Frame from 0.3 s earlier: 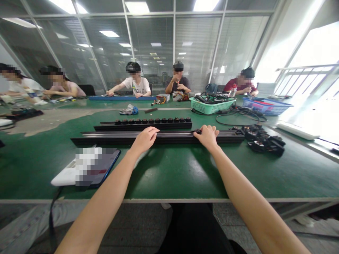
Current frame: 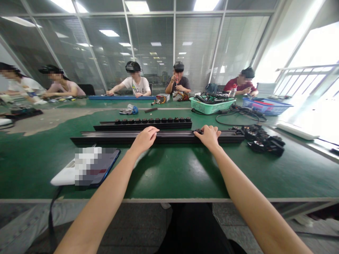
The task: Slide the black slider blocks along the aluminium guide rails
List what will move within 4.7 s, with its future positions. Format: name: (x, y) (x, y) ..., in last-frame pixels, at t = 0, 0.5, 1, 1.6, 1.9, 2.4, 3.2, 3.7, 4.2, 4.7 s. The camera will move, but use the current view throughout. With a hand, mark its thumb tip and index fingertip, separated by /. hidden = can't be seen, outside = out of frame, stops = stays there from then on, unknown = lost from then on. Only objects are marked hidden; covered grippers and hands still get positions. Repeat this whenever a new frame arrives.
black slider block: (199, 131) (201, 131) (203, 130) (205, 131) (205, 130) (206, 131) (208, 131) (212, 131) (216, 131) (217, 130)
right hand: (196, 132)/(201, 132) (198, 131)/(200, 131) (198, 131)/(201, 131) (200, 132)/(205, 132) (201, 132)/(205, 132) (201, 132)/(206, 132) (204, 132)/(210, 131) (208, 132)/(213, 131) (213, 132)/(217, 131) (213, 132)/(218, 131)

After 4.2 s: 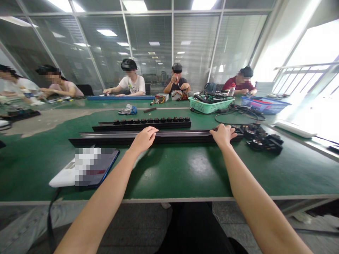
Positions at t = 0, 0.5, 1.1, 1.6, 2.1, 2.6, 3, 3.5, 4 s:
black slider block: (215, 130) (216, 130) (217, 130) (218, 130) (222, 129) (226, 129) (222, 130) (223, 130) (226, 130)
right hand: (212, 131)/(216, 130) (212, 131)/(217, 130) (212, 131)/(216, 131) (213, 128)/(217, 130) (217, 129)/(220, 131) (218, 127)/(223, 129) (217, 131)/(224, 133) (219, 130)/(225, 133) (221, 131)/(227, 132)

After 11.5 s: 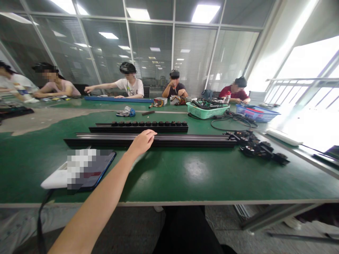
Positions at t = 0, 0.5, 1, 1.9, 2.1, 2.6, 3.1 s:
long black aluminium guide rail: (155, 141) (155, 141) (154, 141) (151, 141) (161, 136) (222, 139) (229, 144)
left hand: (154, 137)/(159, 135) (154, 137)/(159, 135) (153, 137)/(159, 135) (159, 137)/(150, 146) (157, 137)/(152, 144) stops

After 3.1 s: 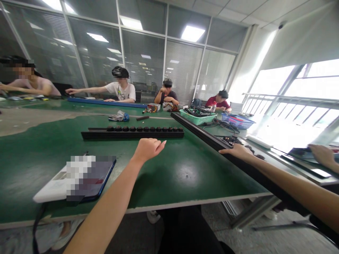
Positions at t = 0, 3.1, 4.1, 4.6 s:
long black aluminium guide rail: (222, 147) (228, 144) stops
shorter guide rail with a row of black slider blocks: (134, 133) (134, 133) (136, 134) (156, 139)
left hand: (165, 143)/(157, 150) (166, 148)/(157, 157) (165, 152)/(158, 157) (165, 152)/(157, 157)
right hand: (220, 150)/(229, 151) (230, 146)/(238, 143) (157, 137)/(160, 131) (181, 144)/(180, 136)

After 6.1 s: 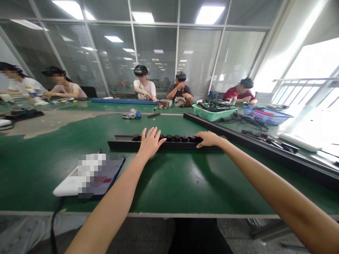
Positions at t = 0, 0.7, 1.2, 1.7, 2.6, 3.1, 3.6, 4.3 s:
left hand: (165, 139)/(162, 132) (163, 141)/(162, 134) (163, 141)/(162, 134) (162, 139)/(161, 135) (160, 138)/(158, 136) stops
right hand: (197, 147)/(192, 137) (212, 138)/(213, 133) (213, 139)/(213, 135) (213, 139)/(212, 135) (211, 138)/(210, 138) (210, 138)/(211, 138) (211, 138)/(211, 138) (210, 139)/(213, 139)

